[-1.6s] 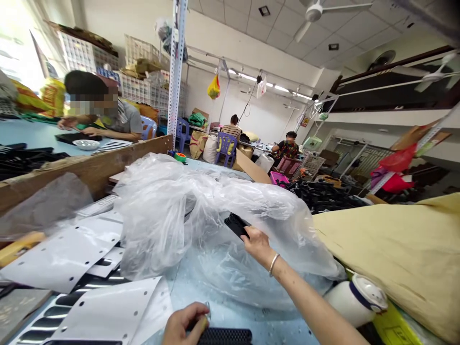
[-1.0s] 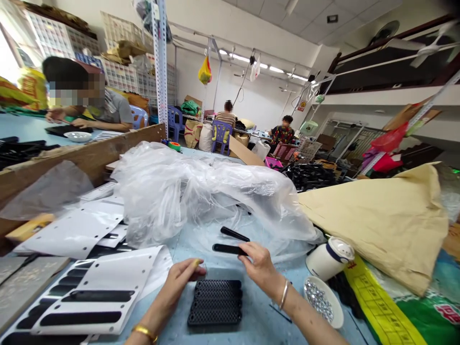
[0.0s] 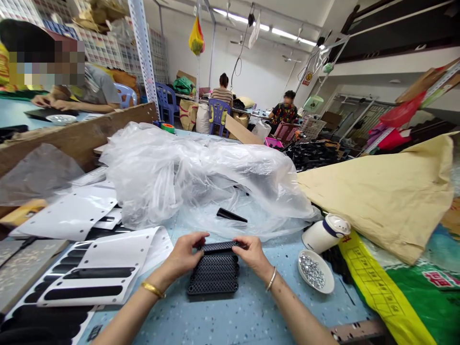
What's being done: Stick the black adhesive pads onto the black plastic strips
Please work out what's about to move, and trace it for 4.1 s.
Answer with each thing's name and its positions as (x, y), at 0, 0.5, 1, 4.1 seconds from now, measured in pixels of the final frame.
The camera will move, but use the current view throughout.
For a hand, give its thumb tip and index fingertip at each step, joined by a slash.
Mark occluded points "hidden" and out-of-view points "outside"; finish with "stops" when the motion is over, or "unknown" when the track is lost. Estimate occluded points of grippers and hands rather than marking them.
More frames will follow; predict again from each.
black textured plastic strip: (218, 247) (219, 259) (223, 268) (221, 268)
row of black textured plastic strips: (213, 273) (217, 283) (221, 291) (221, 296)
left hand: (204, 252)/(213, 238) (201, 257)/(207, 251) (203, 271)/(207, 260) unknown
right hand: (232, 247)/(230, 245) (239, 254)/(230, 253) (250, 261)/(237, 259) (220, 291)/(213, 292)

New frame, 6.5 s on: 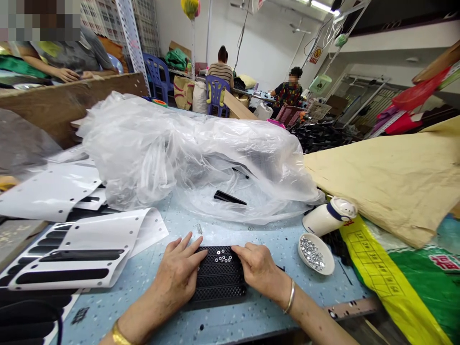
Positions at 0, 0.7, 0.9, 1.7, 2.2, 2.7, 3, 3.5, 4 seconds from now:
left hand: (191, 261)/(208, 253) (195, 258)/(208, 253) (192, 260)/(207, 253) (186, 262)/(202, 253) (174, 267)/(198, 253) (177, 262)/(202, 256) (194, 265)/(216, 251) (189, 274)/(211, 260) (195, 265)/(213, 255)
right hand: (243, 255)/(230, 250) (253, 259)/(237, 251) (255, 259)/(239, 251) (254, 258)/(238, 252) (251, 261)/(237, 254) (250, 258)/(236, 254) (244, 261)/(230, 257) (254, 267)/(236, 257) (254, 268)/(236, 257)

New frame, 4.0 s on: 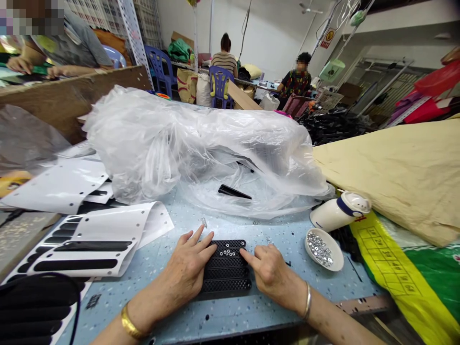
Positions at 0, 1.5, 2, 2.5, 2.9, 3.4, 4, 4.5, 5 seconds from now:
left hand: (199, 258)/(218, 248) (172, 276)/(201, 255) (177, 273)/(202, 253) (178, 274)/(203, 254) (180, 274)/(204, 253) (186, 269)/(204, 254) (188, 268)/(202, 254) (190, 263)/(205, 251) (217, 253)/(224, 255)
right hand: (259, 262)/(240, 251) (261, 272)/(242, 254) (256, 259)/(242, 257) (259, 271)/(241, 253) (259, 279)/(241, 256) (246, 255)/(242, 261) (243, 255)/(244, 254) (242, 245)/(237, 245) (237, 248)/(232, 252)

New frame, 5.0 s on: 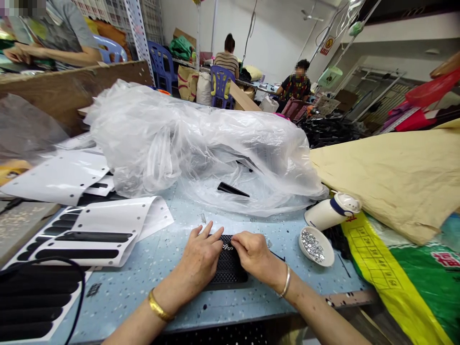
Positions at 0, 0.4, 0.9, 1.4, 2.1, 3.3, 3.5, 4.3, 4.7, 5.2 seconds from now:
left hand: (215, 247)/(221, 250) (209, 257)/(217, 254) (199, 271)/(216, 257) (200, 269)/(217, 258) (201, 270)/(218, 259) (175, 271)/(201, 255) (177, 276)/(202, 257) (179, 280)/(200, 261) (178, 277)/(200, 259) (175, 272)/(203, 261)
right hand: (234, 243)/(229, 247) (237, 256)/(228, 256) (248, 267)/(233, 258) (256, 267)/(241, 259) (249, 263)/(237, 263) (242, 268)/(229, 261) (225, 273)/(209, 261) (225, 262)/(219, 268) (245, 266)/(237, 267) (249, 271)/(237, 267)

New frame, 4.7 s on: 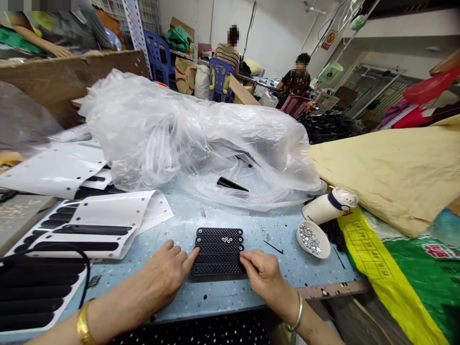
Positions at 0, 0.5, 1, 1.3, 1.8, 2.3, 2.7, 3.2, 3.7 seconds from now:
left hand: (178, 268)/(200, 251) (176, 264)/(203, 253) (180, 259)/(201, 253) (213, 244)/(219, 244) (220, 243)/(222, 250) (204, 259)/(207, 269) (201, 263)/(211, 255) (177, 275)/(200, 260) (170, 280)/(198, 261)
right hand: (245, 258)/(237, 259) (248, 262)/(237, 259) (251, 267)/(239, 261) (241, 244)/(236, 248) (234, 240)/(233, 252) (239, 263)/(240, 281) (233, 268)/(235, 281) (236, 269)/(232, 276) (237, 268)/(233, 273)

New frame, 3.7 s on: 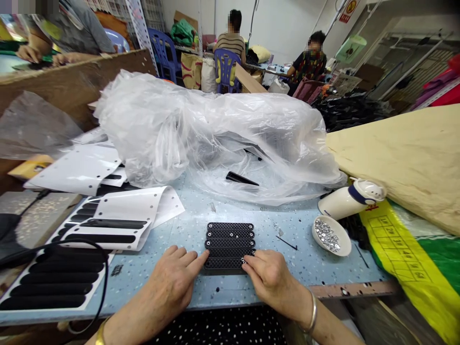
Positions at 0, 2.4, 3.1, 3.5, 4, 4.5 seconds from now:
left hand: (183, 271)/(209, 254) (186, 267)/(212, 256) (181, 277)/(209, 252) (182, 270)/(213, 251) (188, 269)/(214, 253) (199, 257)/(210, 251)
right hand: (247, 263)/(243, 267) (265, 282)/(252, 264) stops

